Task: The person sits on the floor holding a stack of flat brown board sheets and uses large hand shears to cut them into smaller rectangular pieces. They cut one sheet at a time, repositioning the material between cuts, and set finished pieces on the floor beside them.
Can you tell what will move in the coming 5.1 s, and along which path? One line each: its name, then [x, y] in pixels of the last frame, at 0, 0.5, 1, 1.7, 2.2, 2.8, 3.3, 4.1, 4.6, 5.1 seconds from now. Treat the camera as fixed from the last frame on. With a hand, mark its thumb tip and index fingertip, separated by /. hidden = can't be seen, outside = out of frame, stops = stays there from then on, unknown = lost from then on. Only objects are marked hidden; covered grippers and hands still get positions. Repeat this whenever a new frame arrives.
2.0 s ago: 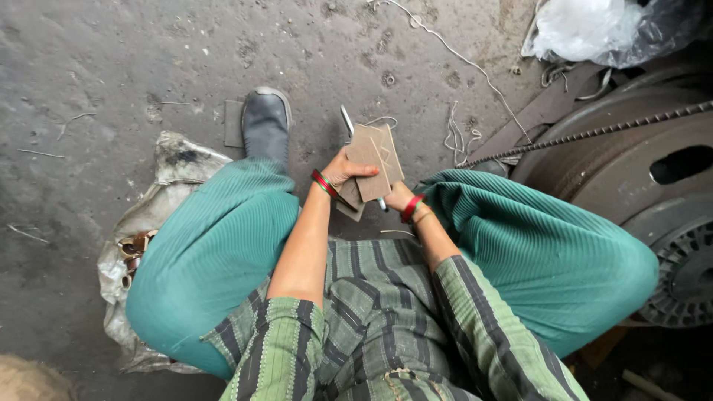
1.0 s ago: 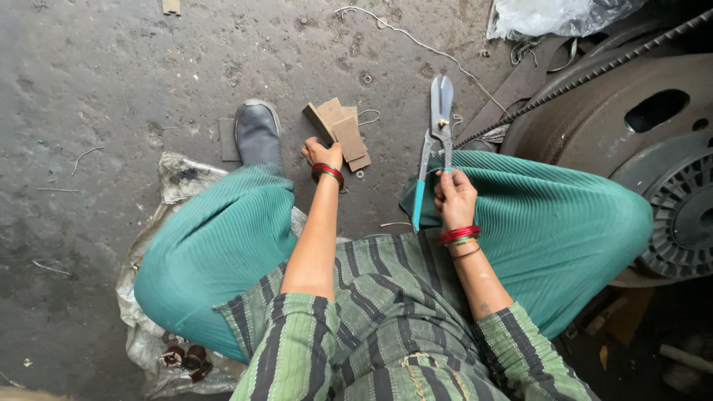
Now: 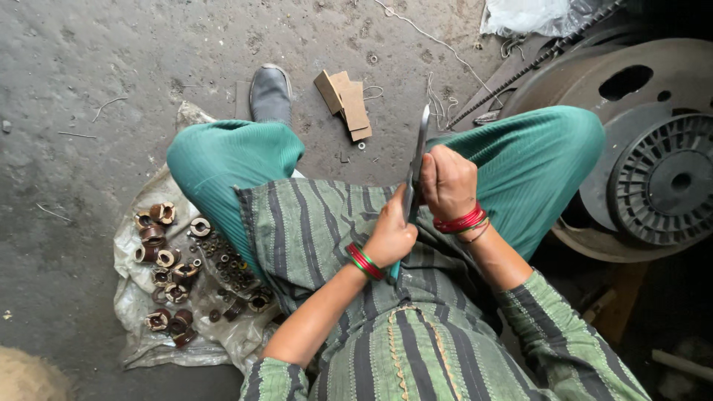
large metal shears with teal handles: [414, 178] [415, 122] [415, 109] [466, 148] [432, 249] [459, 169] [464, 168] [509, 206] [463, 194] [454, 179]
brown board sheet with marked rectangle: [328, 91] [328, 91] [324, 90] [394, 175] [390, 215] [372, 211] [390, 234] [422, 266] [393, 227] [393, 222]
left hand: [406, 221]/[413, 178] [395, 107]/[408, 126] [325, 64]/[322, 77] [350, 179]/[384, 188] [366, 207]/[373, 187] [370, 196]/[356, 169] [412, 248]/[363, 202] [416, 252]/[411, 238] [391, 223]/[383, 195] [391, 221]/[380, 177]
right hand: [424, 154]/[432, 166] [398, 187]/[394, 146] [404, 173]/[396, 140] [415, 191]/[437, 145] [410, 225]/[411, 210] [437, 230]/[426, 192] [408, 256]/[415, 202] [453, 250]/[453, 223] [417, 244]/[419, 210] [412, 237]/[414, 202]

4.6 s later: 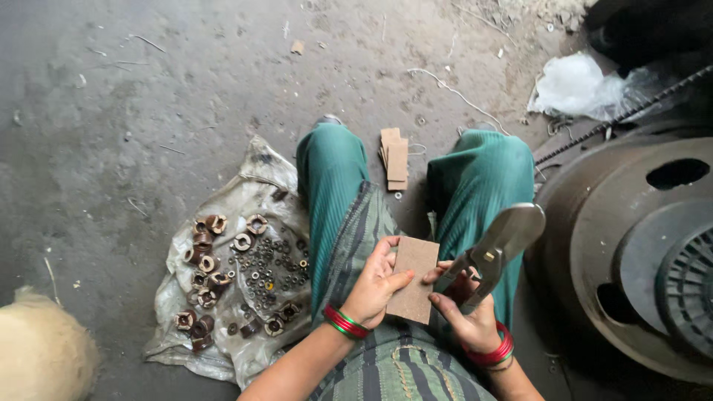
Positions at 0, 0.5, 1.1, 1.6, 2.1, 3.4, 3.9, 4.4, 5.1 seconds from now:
large metal shears with teal handles: [487, 260] [478, 243] [454, 272] [446, 266] [459, 265] [459, 267] [459, 290] [443, 285] [435, 302]
brown board sheet with marked rectangle: [413, 278] [412, 271] [401, 285] [392, 216] [428, 247] [459, 205] [464, 224] [448, 219] [426, 240]
left hand: [412, 274]/[409, 246] [409, 270]/[406, 228] [425, 317]/[402, 250] [401, 207]/[393, 193] [438, 261]/[440, 217] [467, 190]/[448, 179] [473, 209]/[451, 204] [463, 205]/[442, 192] [411, 236]/[409, 226]
right hand: [435, 300]/[441, 267] [430, 292]/[437, 258] [427, 313]/[426, 277] [442, 329]/[439, 292] [450, 327]/[449, 312] [454, 348]/[457, 353] [438, 389]/[450, 305] [434, 367]/[432, 306] [437, 359]/[446, 296]

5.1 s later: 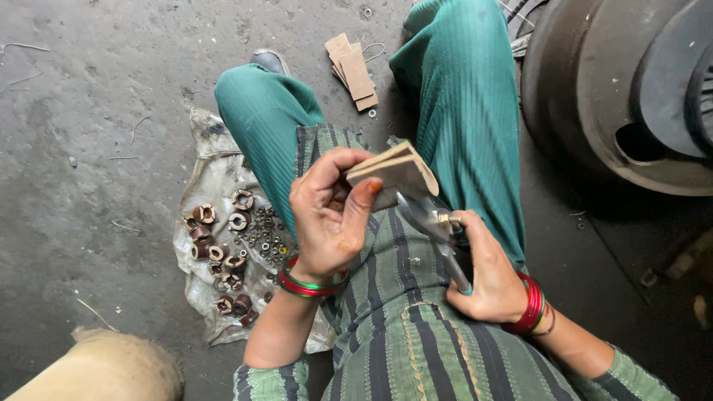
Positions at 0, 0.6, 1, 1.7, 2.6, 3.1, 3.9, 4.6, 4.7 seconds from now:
large metal shears with teal handles: [437, 226] [453, 276] [441, 297] [426, 312] [436, 200] [441, 210] [453, 219] [447, 260] [453, 285]
brown board sheet with marked rectangle: [396, 175] [377, 329] [373, 359] [374, 374] [418, 133] [416, 146] [421, 157] [375, 278] [372, 320]
left hand: [377, 178]/[372, 166] [348, 322]/[352, 311] [341, 363]/[344, 353] [326, 355]/[343, 354] [411, 133]/[399, 117] [412, 152]/[394, 140] [411, 155]/[403, 146] [364, 268]/[366, 257] [344, 307]/[354, 300]
right hand: [455, 282]/[447, 217] [489, 226]/[513, 216] [469, 244]/[486, 229] [441, 259]/[452, 242] [446, 278]/[422, 204] [449, 298]/[429, 213] [466, 285]/[434, 225] [484, 247]/[508, 211] [486, 256]/[531, 222]

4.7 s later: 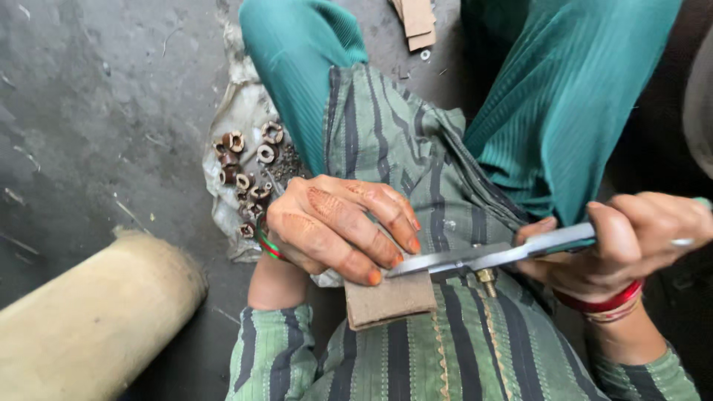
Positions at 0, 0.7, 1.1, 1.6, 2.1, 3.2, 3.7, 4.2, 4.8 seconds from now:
large metal shears with teal handles: [481, 260] [468, 274] [459, 186] [435, 133] [408, 73] [390, 68] [393, 63] [411, 88] [446, 131]
brown board sheet with marked rectangle: [389, 295] [386, 323] [407, 144] [391, 77] [359, 6] [348, 14] outside outside [342, 11]
left hand: [359, 276]/[372, 269] [359, 314]/[353, 310] [396, 174]/[390, 86] [477, 129]/[476, 133] [456, 90]/[447, 82] [423, 64]/[424, 71] [430, 56]/[430, 69] outside outside/[314, 3]
right hand: [527, 235]/[597, 208] [514, 228]/[556, 206] [473, 220]/[494, 168] [438, 192]/[460, 130] [430, 164]/[447, 106] [402, 141]/[436, 116] [409, 130]/[432, 110] [441, 194]/[430, 146] [517, 258]/[464, 168]

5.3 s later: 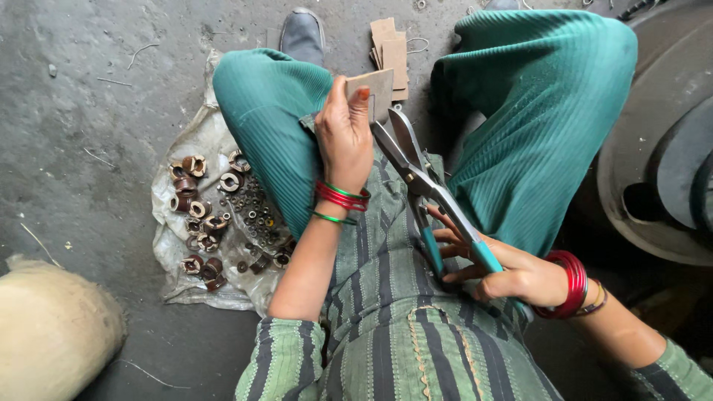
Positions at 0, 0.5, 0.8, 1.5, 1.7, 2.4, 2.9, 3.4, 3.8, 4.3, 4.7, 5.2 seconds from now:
large metal shears with teal handles: [417, 182] [401, 212] [397, 222] [413, 171] [420, 175] [424, 170] [448, 191] [411, 191] [413, 186] [423, 187] [436, 201] [455, 229]
brown board sheet with marked rectangle: [370, 97] [363, 131] [354, 143] [380, 120] [379, 120] [372, 112] [358, 100] [377, 107] [386, 111] [387, 117] [405, 129] [413, 151]
left hand: [364, 83]/[349, 81] [336, 102]/[342, 132] [325, 112]/[331, 144] [339, 101]/[358, 129] [336, 104]/[356, 135] [328, 91]/[350, 120] [333, 46]/[335, 85] [358, 81]/[346, 108] [354, 77]/[350, 97] [346, 100]/[355, 114] [371, 110]/[372, 131] [400, 119]/[382, 141]
right hand: [483, 291]/[438, 214] [458, 318]/[416, 247] [457, 330]/[408, 258] [427, 251]/[428, 224] [428, 239]/[427, 217] [419, 230]/[428, 224] [471, 286]/[442, 242] [468, 285]/[428, 227] [445, 274]/[420, 216] [438, 264]/[425, 218] [457, 276]/[437, 233] [474, 309]/[446, 270]

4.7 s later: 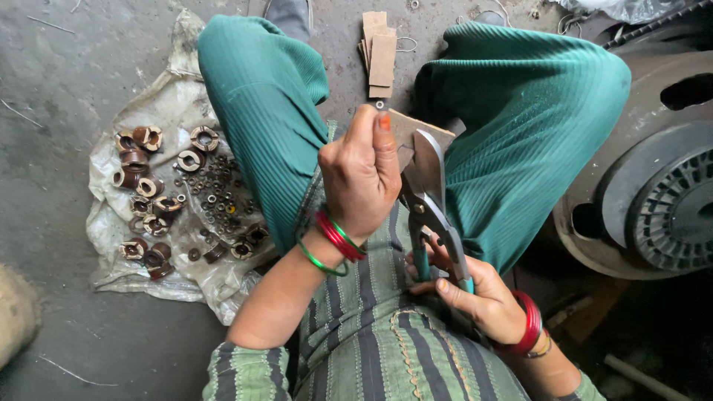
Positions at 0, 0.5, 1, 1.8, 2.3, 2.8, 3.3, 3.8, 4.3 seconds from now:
large metal shears with teal handles: [423, 209] [440, 239] [431, 226] [510, 125] [480, 101] [468, 155] [385, 208] [394, 238] [404, 244]
brown board sheet with marked rectangle: [418, 138] [425, 162] [410, 154] [445, 219] [393, 167] [308, 124] [302, 127] [334, 182] [361, 152]
left hand: [386, 114]/[382, 135] [418, 128]/[393, 147] [404, 110]/[386, 132] [467, 183]/[450, 164] [418, 189]/[432, 147] [345, 144]/[337, 96] [339, 165]/[329, 87] [387, 242]/[391, 163] [396, 235]/[416, 170]
right hand: [439, 284]/[421, 241] [453, 318]/[427, 278] [435, 305]/[425, 280] [449, 234]/[450, 181] [428, 190]/[415, 155] [462, 256]/[439, 203] [428, 305]/[387, 244] [433, 319]/[387, 260] [425, 315]/[385, 281]

